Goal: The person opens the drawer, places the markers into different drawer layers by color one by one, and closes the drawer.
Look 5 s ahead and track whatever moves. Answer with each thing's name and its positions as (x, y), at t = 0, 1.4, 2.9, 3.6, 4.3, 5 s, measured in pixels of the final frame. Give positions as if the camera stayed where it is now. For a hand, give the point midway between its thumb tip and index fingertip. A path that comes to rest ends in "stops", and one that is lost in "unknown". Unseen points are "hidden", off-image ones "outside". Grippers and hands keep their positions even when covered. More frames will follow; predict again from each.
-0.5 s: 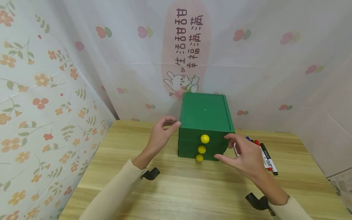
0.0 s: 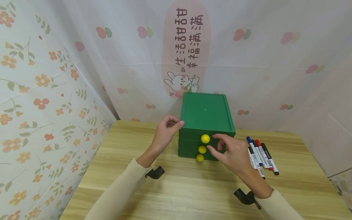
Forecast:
green drawer with yellow knob: (206, 137) (206, 137) (206, 141) (207, 143) (207, 147) (208, 151)
right hand: (212, 142) (209, 142) (209, 147) (210, 155) (211, 164) (211, 175)

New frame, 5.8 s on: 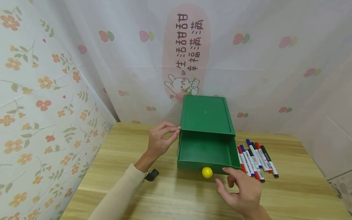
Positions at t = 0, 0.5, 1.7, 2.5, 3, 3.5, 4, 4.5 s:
white marker with red cap: (241, 162) (241, 162) (241, 162) (240, 159) (241, 160) (240, 160) (246, 156) (254, 151)
right hand: (225, 177) (262, 154) (244, 162) (242, 163) (241, 164) (244, 161) (249, 160) (258, 157)

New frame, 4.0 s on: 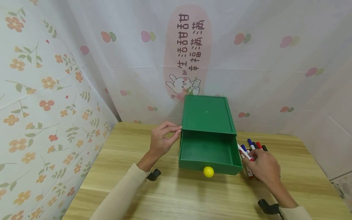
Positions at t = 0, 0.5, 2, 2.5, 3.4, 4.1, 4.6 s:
white marker with red cap: (246, 154) (250, 148) (223, 144) (208, 142) (199, 147) (196, 149) (195, 151)
right hand: (250, 160) (259, 157) (236, 151) (220, 148) (209, 152) (205, 155) (207, 155)

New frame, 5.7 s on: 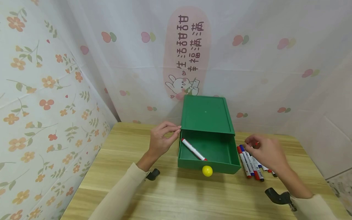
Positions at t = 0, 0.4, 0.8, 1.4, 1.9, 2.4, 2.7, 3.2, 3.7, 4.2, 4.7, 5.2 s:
white marker with red cap: (244, 162) (244, 162) (244, 162) (241, 159) (241, 159) (243, 155) (247, 153) (249, 146) (253, 140) (250, 137) (231, 137) (215, 138)
right hand: (247, 146) (246, 156) (245, 161) (245, 164) (245, 164) (247, 161) (249, 157) (256, 151) (260, 146) (258, 142) (241, 142) (225, 141)

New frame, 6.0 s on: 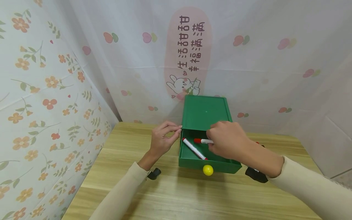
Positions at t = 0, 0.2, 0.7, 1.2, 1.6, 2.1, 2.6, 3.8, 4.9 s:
white marker with red cap: (207, 141) (206, 142) (200, 143) (197, 144) (198, 146) (200, 149) stops
right hand: (217, 145) (216, 144) (211, 145) (208, 148) (208, 148) (212, 144) (229, 140) (256, 156) (254, 165)

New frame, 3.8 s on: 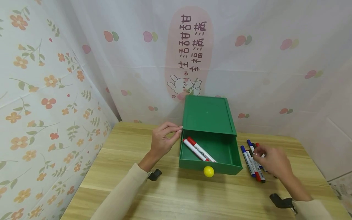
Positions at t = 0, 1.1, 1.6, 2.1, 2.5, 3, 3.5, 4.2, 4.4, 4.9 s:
white marker with red cap: (254, 166) (254, 166) (250, 161) (250, 161) (250, 158) (252, 157) (253, 156) (253, 154) stops
right hand: (257, 157) (255, 166) (253, 167) (253, 166) (255, 164) (257, 161) (257, 160) (257, 158) stops

